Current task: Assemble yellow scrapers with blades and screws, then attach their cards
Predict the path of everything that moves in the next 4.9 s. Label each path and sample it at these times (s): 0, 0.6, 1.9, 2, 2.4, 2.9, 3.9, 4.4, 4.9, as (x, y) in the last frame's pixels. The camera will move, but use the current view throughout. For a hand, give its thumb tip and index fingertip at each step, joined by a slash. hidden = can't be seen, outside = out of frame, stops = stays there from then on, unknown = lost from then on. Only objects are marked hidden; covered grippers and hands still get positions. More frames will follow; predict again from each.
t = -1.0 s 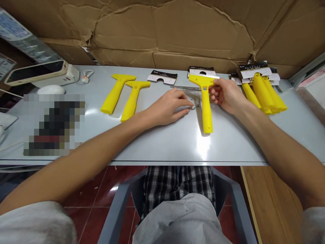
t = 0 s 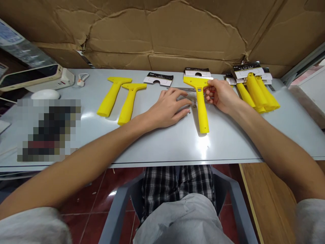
yellow scraper with blade: (201, 103) (201, 104) (202, 105) (202, 105) (201, 107) (195, 116) (194, 116) (196, 113) (199, 108)
left hand: (188, 110)/(193, 106) (186, 108)/(190, 107) (178, 108)/(178, 111) (179, 108)/(179, 111) (180, 102)/(181, 103) (180, 92)/(178, 98) (181, 93)/(178, 98) (180, 90)/(178, 98) (178, 110)/(180, 113)
right hand: (203, 77)/(207, 86) (202, 78)/(207, 86) (205, 84)/(207, 87) (206, 84)/(207, 88) (203, 84)/(208, 89) (196, 92)/(199, 96) (194, 95)/(199, 96) (197, 91)/(201, 93) (202, 89)/(206, 89)

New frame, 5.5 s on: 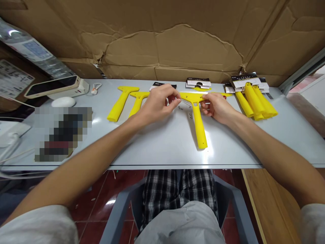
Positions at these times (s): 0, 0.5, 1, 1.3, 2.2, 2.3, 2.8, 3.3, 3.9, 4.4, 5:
left hand: (179, 102)/(179, 103) (179, 101)/(180, 102) (178, 102)/(180, 103) (179, 101)/(182, 102) (181, 102)/(183, 103) (181, 102)/(183, 102) (183, 103)/(182, 97) stops
right hand: (200, 98)/(203, 99) (197, 103)/(201, 103) (196, 103)/(202, 104) (197, 103)/(201, 103) (195, 104)/(201, 105) (195, 103)/(200, 104) stops

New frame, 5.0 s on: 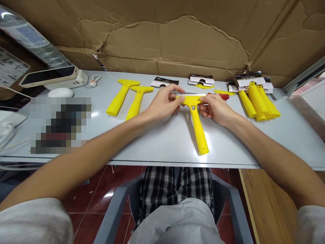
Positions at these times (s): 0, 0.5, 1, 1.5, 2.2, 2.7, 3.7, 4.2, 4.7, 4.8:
yellow scraper with blade: (197, 121) (196, 121) (197, 121) (197, 121) (173, 115) (178, 106) (174, 103) (173, 110) stops
left hand: (184, 99)/(183, 94) (182, 100)/(183, 93) (183, 100)/(183, 93) (183, 101)/(183, 93) (178, 89)/(177, 79) (183, 110)/(191, 94) (180, 103)/(184, 86) (187, 106)/(182, 103) (184, 106)/(180, 102) (183, 105)/(179, 102)
right hand: (197, 101)/(201, 102) (197, 100)/(201, 102) (197, 100)/(201, 102) (197, 100)/(200, 103) (190, 110)/(192, 111) (193, 106)/(195, 108) (196, 90)/(192, 103) (196, 114)/(193, 114) stops

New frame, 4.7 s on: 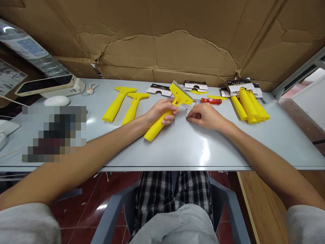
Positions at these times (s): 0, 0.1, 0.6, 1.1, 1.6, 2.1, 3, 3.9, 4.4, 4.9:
small metal screw: (187, 119) (187, 119) (187, 119) (187, 119) (197, 97) (193, 100) (194, 99) (193, 102) (192, 102) (190, 106)
left hand: (178, 111)/(174, 107) (177, 111)/(173, 108) (171, 111)/(167, 110) (174, 112)/(169, 110) (173, 111)/(173, 108) (174, 111)/(176, 107) (171, 110)/(165, 109) (172, 112)/(167, 109) (173, 113)/(167, 111) (176, 114)/(173, 108)
right hand: (190, 119)/(188, 120) (190, 119)/(188, 120) (190, 119)/(185, 116) (189, 118)/(188, 118) (196, 94)/(198, 99) (193, 100)/(193, 103) (195, 98)/(194, 100) (193, 104)/(192, 103) (193, 104)/(191, 103) (187, 108)/(190, 106)

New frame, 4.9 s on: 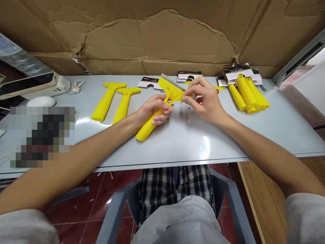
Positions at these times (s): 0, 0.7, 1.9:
yellow scraper with blade: (160, 110) (159, 105) (154, 104)
red-handled screwdriver: hidden (198, 92) (212, 72)
small metal screw: (168, 89) (161, 82) (153, 81)
small metal screw: (182, 98) (177, 88) (166, 84)
left hand: (169, 108)/(165, 102) (166, 101)/(160, 97) (160, 94)/(155, 92)
right hand: (179, 100)/(184, 98) (198, 76)/(196, 85) (218, 68)/(222, 66)

